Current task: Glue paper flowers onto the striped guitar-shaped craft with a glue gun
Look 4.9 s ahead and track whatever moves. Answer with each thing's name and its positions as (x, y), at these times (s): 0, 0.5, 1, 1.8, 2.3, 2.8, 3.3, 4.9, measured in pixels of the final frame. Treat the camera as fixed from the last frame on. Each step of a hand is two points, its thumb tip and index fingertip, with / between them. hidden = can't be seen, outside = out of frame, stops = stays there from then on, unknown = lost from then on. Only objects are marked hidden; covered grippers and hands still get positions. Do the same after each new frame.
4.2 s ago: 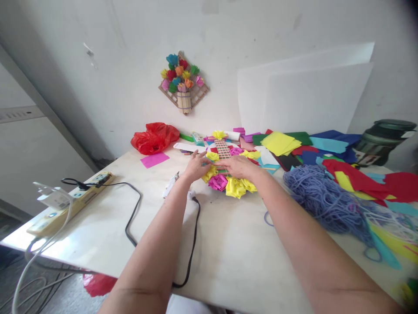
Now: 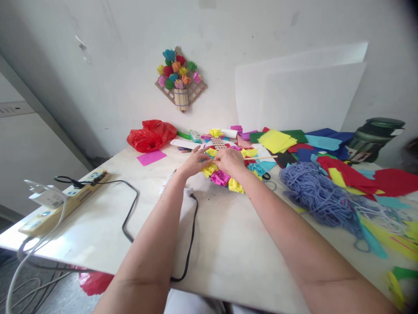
thin wooden stick: (248, 159) (249, 159) (250, 158) (250, 155) (253, 160) (250, 155) (249, 153) (249, 150)

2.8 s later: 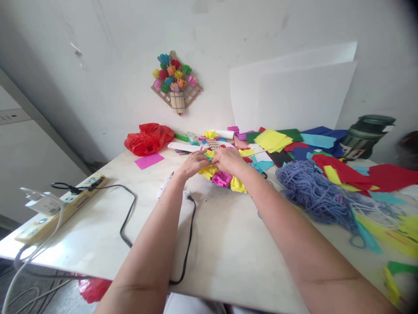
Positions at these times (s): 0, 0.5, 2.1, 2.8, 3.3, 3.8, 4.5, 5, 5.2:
white hot glue gun: (163, 188) (163, 188) (163, 188) (177, 190) (173, 179) (172, 172) (169, 159) (182, 160) (185, 161)
left hand: (207, 165)/(211, 168) (207, 167)/(212, 159) (210, 161)/(209, 163) (187, 182)/(175, 185) (179, 184)/(171, 175) unknown

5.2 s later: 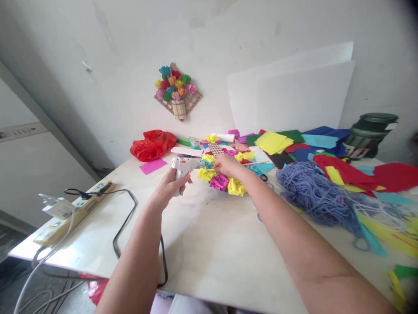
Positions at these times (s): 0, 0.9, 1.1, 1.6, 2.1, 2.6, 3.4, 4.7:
white hot glue gun: (185, 166) (191, 167) (192, 167) (189, 165) (176, 159) (184, 174) (179, 174) (179, 174)
left hand: (191, 176)/(189, 174) (194, 179)/(191, 171) (194, 179)/(191, 171) (191, 179)/(189, 174) (178, 169)/(171, 156) (185, 179)/(184, 167) (204, 168)/(204, 162) (201, 175)/(207, 171)

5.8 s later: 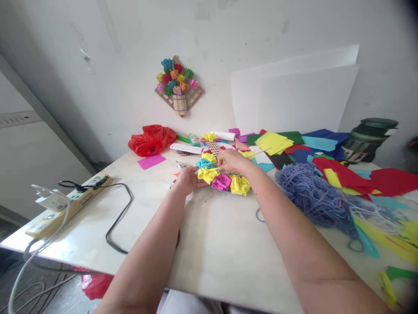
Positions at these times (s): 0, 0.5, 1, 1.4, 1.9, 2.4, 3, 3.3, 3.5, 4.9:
thin wooden stick: (247, 154) (247, 155) (247, 155) (251, 155) (252, 155) (252, 157) (253, 158) (254, 159) (253, 159) (260, 156)
left hand: (198, 171)/(204, 167) (198, 170)/(205, 166) (199, 170)/(206, 167) (198, 169)/(206, 167) (198, 170)/(204, 169) (197, 174)/(200, 176) (197, 175)/(198, 176) (198, 178)/(198, 175) (199, 178)/(198, 174) (198, 170)/(201, 170)
right hand: (220, 168)/(220, 169) (219, 170)/(219, 170) (218, 169)/(218, 169) (222, 168)/(224, 167) (224, 164)/(223, 166) (217, 170)/(218, 172) (216, 168)/(216, 169) (217, 169)/(219, 171) (217, 170)/(218, 172) (229, 166)/(229, 169)

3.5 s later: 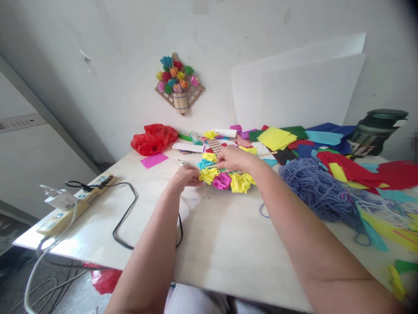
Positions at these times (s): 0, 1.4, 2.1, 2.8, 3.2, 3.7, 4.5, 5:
thin wooden stick: (256, 155) (263, 152) (273, 152) (275, 151) (267, 153) (257, 151) (241, 184) (231, 205)
left hand: (201, 175)/(201, 172) (200, 168)/(204, 167) (195, 162)/(201, 162) (201, 158)/(206, 159) (201, 160)/(209, 161) (200, 173)/(200, 173) (203, 176)/(204, 182) (207, 177)/(202, 181)
right hand: (219, 167)/(221, 169) (232, 162)/(231, 166) (231, 154)/(232, 157) (232, 154)/(234, 158) (225, 161)/(223, 164) (220, 167)/(222, 168) (215, 159)/(208, 153) (213, 179)/(207, 168)

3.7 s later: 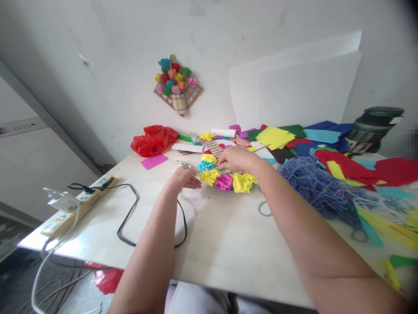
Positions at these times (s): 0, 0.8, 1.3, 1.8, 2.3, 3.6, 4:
thin wooden stick: (255, 151) (240, 184) (230, 204) (228, 206) (220, 215) (214, 215) (209, 217)
left hand: (200, 173)/(200, 173) (203, 177)/(203, 182) (206, 178)/(201, 181) (203, 183)/(201, 183) (201, 181)/(201, 184) (200, 177)/(200, 180) (200, 177)/(199, 180)
right hand: (219, 167)/(221, 168) (214, 159)/(207, 154) (212, 179)/(207, 168) (211, 182)/(206, 170) (206, 188)/(202, 179) (202, 189)/(200, 175) (201, 192)/(200, 177)

